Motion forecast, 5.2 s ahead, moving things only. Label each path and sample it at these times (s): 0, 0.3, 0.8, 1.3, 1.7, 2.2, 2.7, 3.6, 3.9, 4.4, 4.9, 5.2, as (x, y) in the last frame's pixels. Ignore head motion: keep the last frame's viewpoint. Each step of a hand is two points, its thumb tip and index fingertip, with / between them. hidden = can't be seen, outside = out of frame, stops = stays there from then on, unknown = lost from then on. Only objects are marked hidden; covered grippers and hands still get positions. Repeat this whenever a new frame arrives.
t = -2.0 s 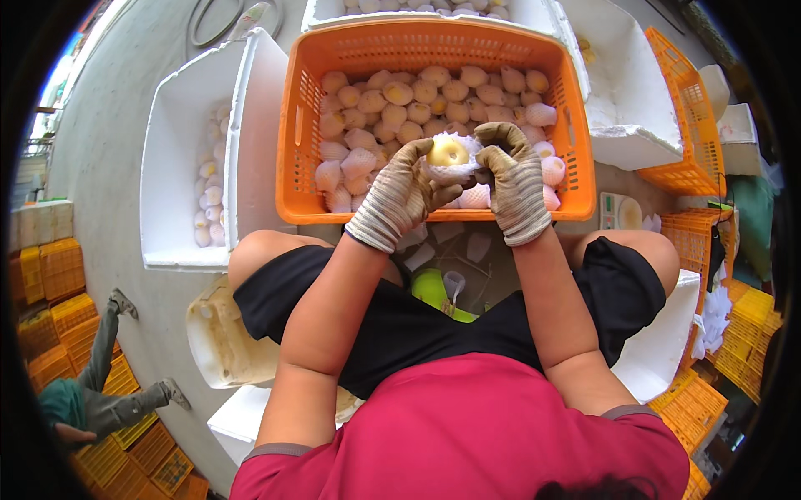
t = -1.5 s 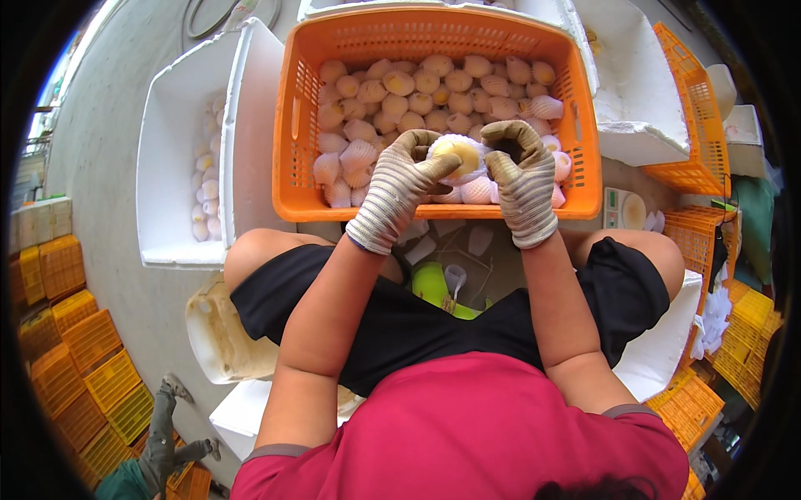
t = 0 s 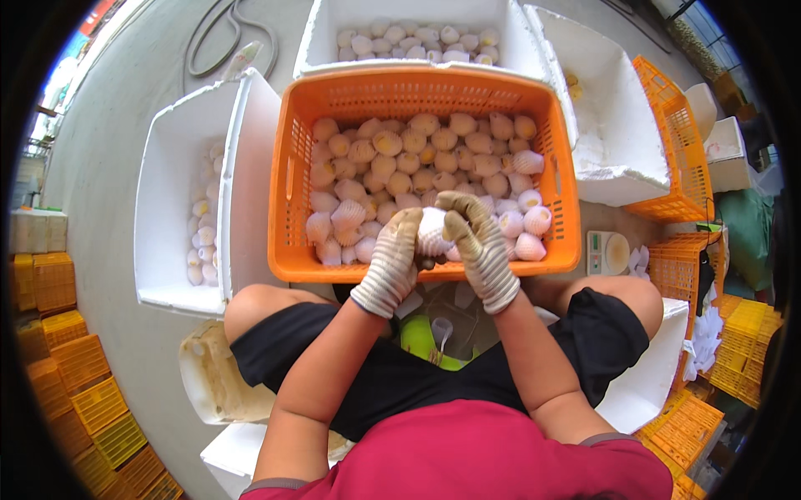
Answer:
yellow fruit in white foam net: (433, 231) (433, 222) (421, 27) hidden hidden hidden hidden hidden hidden hidden hidden hidden
yellow fruit in white foam net: hidden hidden (405, 137) (394, 160) (414, 202) (434, 230) (443, 219) (708, 145) hidden hidden hidden hidden
yellow fruit in white foam net: hidden hidden hidden hidden hidden hidden hidden hidden hidden hidden (448, 193) (447, 217)
left hand: (417, 210)/(431, 218) (420, 208)/(411, 204) (392, 196)/(390, 195) (369, 186)/(353, 187) (420, 203)/(416, 190) (415, 216)/(437, 215) (436, 240)/(435, 198) (453, 247)/(451, 222) (450, 230)/(449, 218) (405, 191)/(410, 186) (405, 188)/(398, 179) (457, 226)/(444, 202)
right hand: (446, 216)/(443, 200) (438, 201)/(418, 203) (395, 143)/(405, 121) (389, 179)/(392, 140) (425, 220)/(434, 198) (452, 211)/(454, 213) (463, 207)/(463, 207) (684, 130)/(676, 134) (504, 163)/(506, 153) (447, 217)/(456, 198) (445, 186)/(443, 196) (457, 201)/(449, 220)

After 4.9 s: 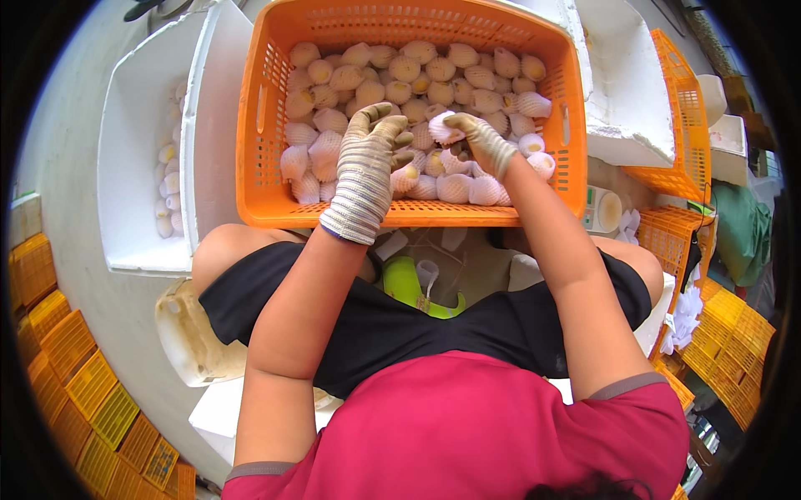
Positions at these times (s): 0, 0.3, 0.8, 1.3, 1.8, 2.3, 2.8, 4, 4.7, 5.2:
yellow fruit in white foam net: (446, 127) (449, 154) (456, 170) (455, 172) (449, 166) (455, 185) (321, 86) hidden hidden hidden
yellow fruit in white foam net: hidden hidden hidden hidden hidden hidden hidden (404, 175) (456, 182) (437, 207)
left hand: (401, 118)/(393, 108) (460, 165)/(445, 137) (438, 161)/(437, 162) (453, 161)/(449, 153) (430, 135)/(460, 170) (451, 152)/(473, 183) (362, 150)/(379, 150) (307, 116)/(319, 118) (432, 159)/(454, 158) (441, 157)/(460, 175)
right hand: (444, 119)/(439, 130) (463, 138)/(450, 158) (479, 167)/(479, 166) (478, 168)/(474, 164) (472, 185)/(461, 150) (475, 167)/(465, 172) (319, 76)/(321, 72) (406, 187)/(402, 159) (486, 179)/(463, 170) (448, 223)/(448, 188)

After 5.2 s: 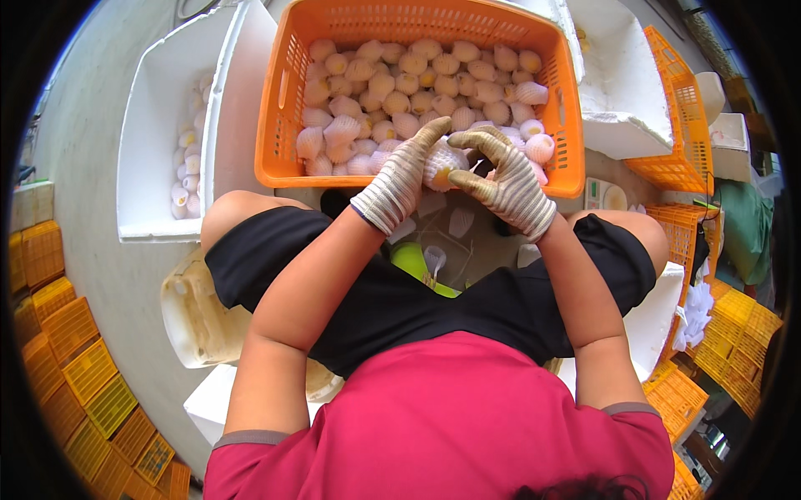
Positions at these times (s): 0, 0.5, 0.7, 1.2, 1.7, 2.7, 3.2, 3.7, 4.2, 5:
yellow fruit in white foam net: (443, 165) (444, 171) (445, 167) (465, 133) (456, 156) (446, 156) (491, 118) (489, 74) outside (597, 122)
left hand: (446, 120)/(464, 140) (442, 136)/(459, 145) (438, 126)/(458, 139) (446, 124)/(471, 142) (445, 129)/(462, 147) (422, 120)/(459, 133) (484, 165)/(479, 179) (473, 149)/(470, 157) (463, 131)/(463, 141) (442, 159)/(440, 162)
right hand: (453, 176)/(452, 145) (459, 151)/(462, 152) (461, 148)/(465, 149) (456, 155)/(471, 118) (470, 140)/(469, 147) (433, 182)/(440, 126) (513, 97)/(488, 105) (513, 52)/(486, 59) outside (611, 103)/(594, 112)

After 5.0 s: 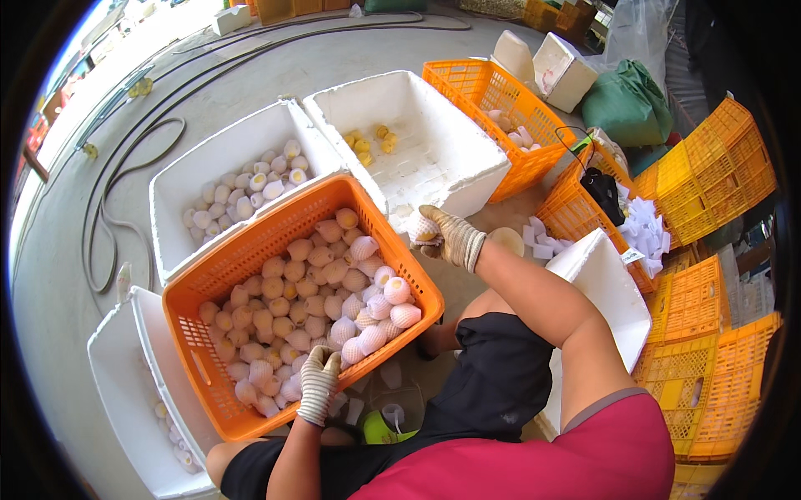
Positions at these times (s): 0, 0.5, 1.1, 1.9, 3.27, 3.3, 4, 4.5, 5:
yellow fruit in white foam net: (423, 229) (512, 190) (513, 245) (507, 244) hidden hidden hidden hidden hidden
yellow fruit in white foam net: (397, 290) (397, 290) (397, 290) (397, 290) (396, 292) (396, 292) (347, 340) (350, 350) (353, 344)
left hand: (336, 354)/(336, 356) (342, 357)/(335, 360) (331, 366)/(329, 367) (334, 366)/(329, 366) (346, 350)/(332, 354) (346, 349)/(332, 352) (335, 350)/(335, 332) (356, 355)/(337, 334) (347, 358)/(332, 334)
right hand: (421, 203)/(417, 221) (520, 178)/(514, 175) (512, 249)/(525, 235) (501, 250)/(522, 229) (400, 287)/(384, 281) (404, 293)/(387, 287) (356, 314)/(343, 321) (349, 334)/(344, 341) (356, 311)/(343, 339)

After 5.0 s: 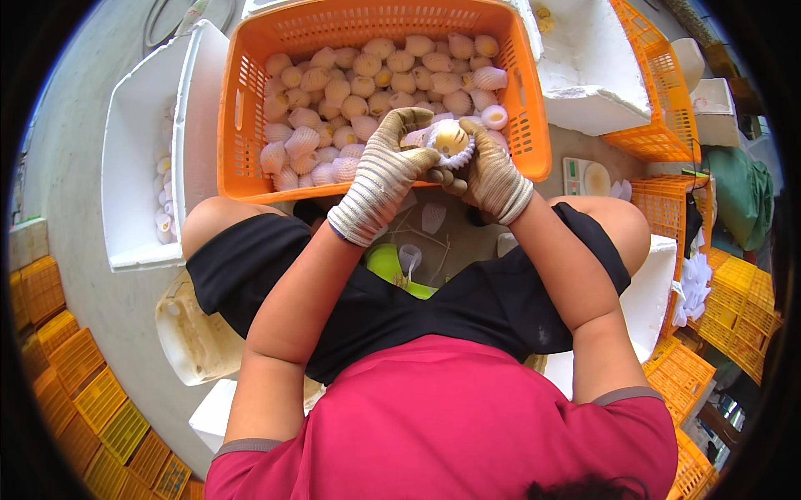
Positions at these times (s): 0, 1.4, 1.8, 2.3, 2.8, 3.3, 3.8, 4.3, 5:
yellow fruit in white foam net: hidden (470, 139) (458, 147) (442, 138) (440, 145) (445, 143) (458, 131) (680, 77) hidden
left hand: (437, 153)/(431, 122) (406, 132)/(411, 127) (450, 139)/(445, 132) (428, 135)/(423, 132) (440, 144)/(425, 138) (434, 142)/(423, 130) (404, 130)/(396, 122) (413, 140)/(411, 130) (392, 123)/(393, 118)
right hand: (466, 117)/(432, 139) (473, 155)/(464, 131) (469, 175)/(442, 111) (464, 128)/(455, 127) (454, 131)/(453, 130) (463, 124)/(448, 125) (472, 115)/(451, 119) (704, 94)/(679, 72) (439, 167)/(445, 153)

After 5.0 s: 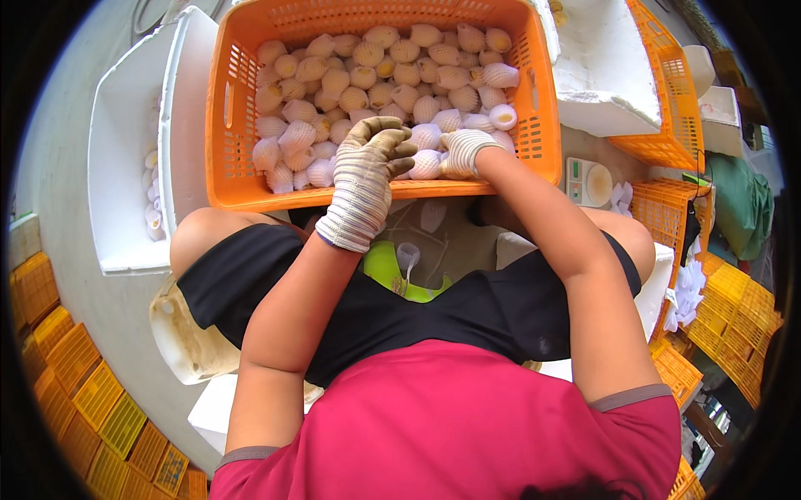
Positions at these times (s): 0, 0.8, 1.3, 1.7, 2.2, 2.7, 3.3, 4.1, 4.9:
yellow fruit in white foam net: (452, 162) (465, 156) (439, 151) (431, 154) (424, 146) (425, 129) hidden hidden hidden
yellow fruit in white foam net: hidden hidden hidden hidden hidden hidden hidden (450, 130) (447, 154)
left hand: (395, 129)/(396, 121) (450, 159)/(443, 140) (450, 154)/(433, 134) (424, 140)/(424, 139) (424, 140)/(414, 132) (432, 158)/(432, 127) (366, 119)/(367, 109) (377, 114)/(379, 106) (433, 144)/(423, 123)
right hand: (440, 168)/(446, 152) (486, 133)/(457, 115) (451, 140)/(464, 120) (447, 146)/(453, 141) (443, 151)/(447, 141) (453, 125)/(424, 114) (434, 28)/(433, 29) (470, 122)/(442, 105) (471, 152)/(438, 118)

